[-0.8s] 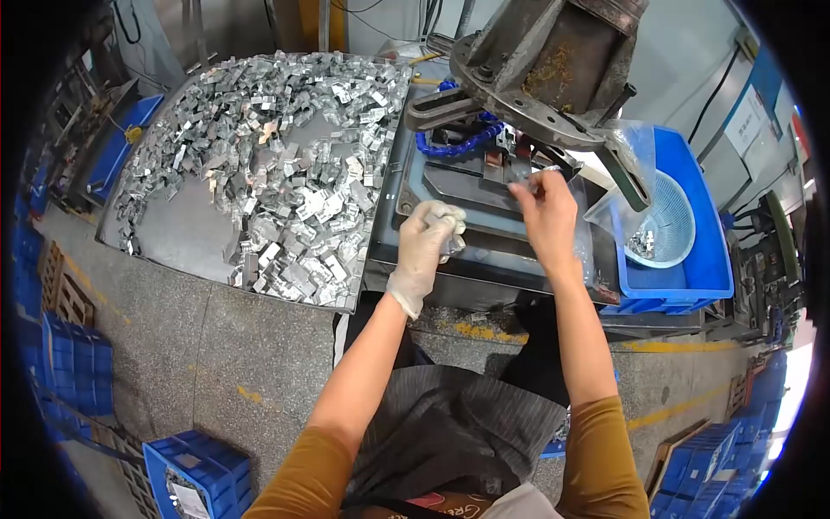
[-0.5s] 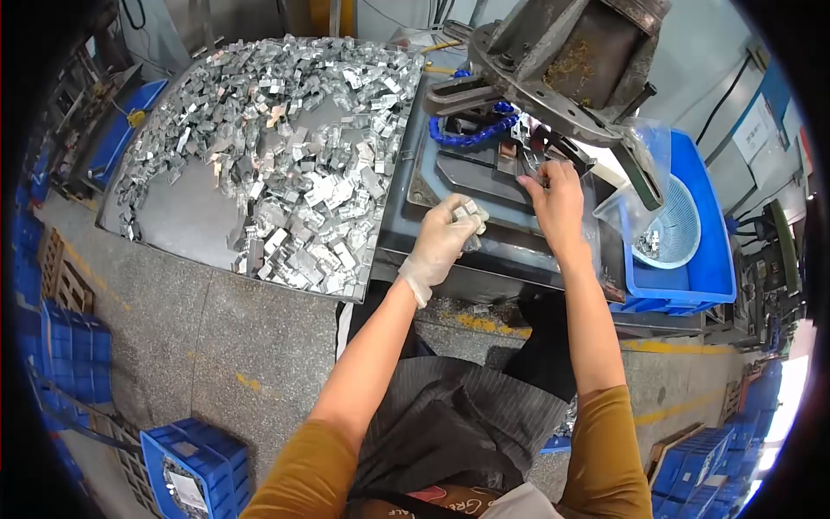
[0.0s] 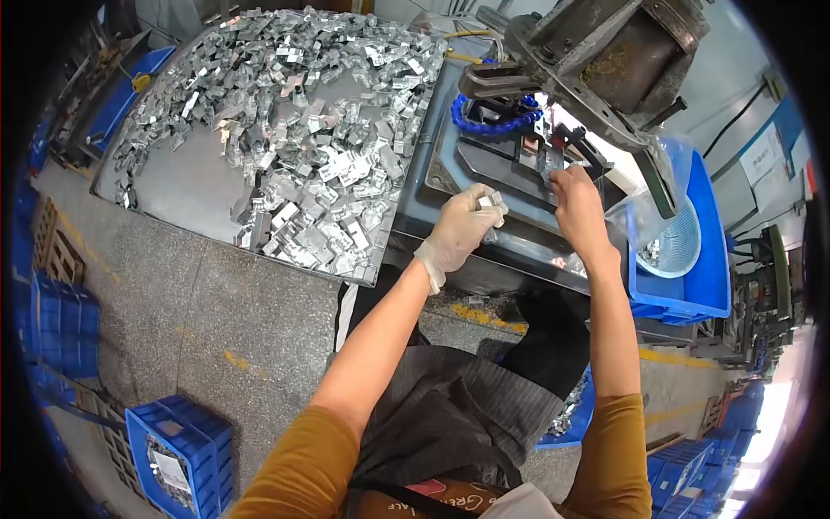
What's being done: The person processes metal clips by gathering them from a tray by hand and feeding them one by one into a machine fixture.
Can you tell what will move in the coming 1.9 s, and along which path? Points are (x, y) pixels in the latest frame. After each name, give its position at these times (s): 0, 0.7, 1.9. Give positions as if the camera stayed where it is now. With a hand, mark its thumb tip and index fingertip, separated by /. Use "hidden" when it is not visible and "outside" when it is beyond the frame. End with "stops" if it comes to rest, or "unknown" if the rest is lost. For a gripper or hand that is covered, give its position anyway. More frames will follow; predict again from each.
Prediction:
small metal clip: (554, 165) (549, 138) hidden
left hand: (500, 209)/(502, 204) (504, 207)/(503, 206) (509, 224)/(499, 175)
right hand: (556, 188)/(552, 179) (556, 152)/(549, 143) (511, 222)/(513, 212)

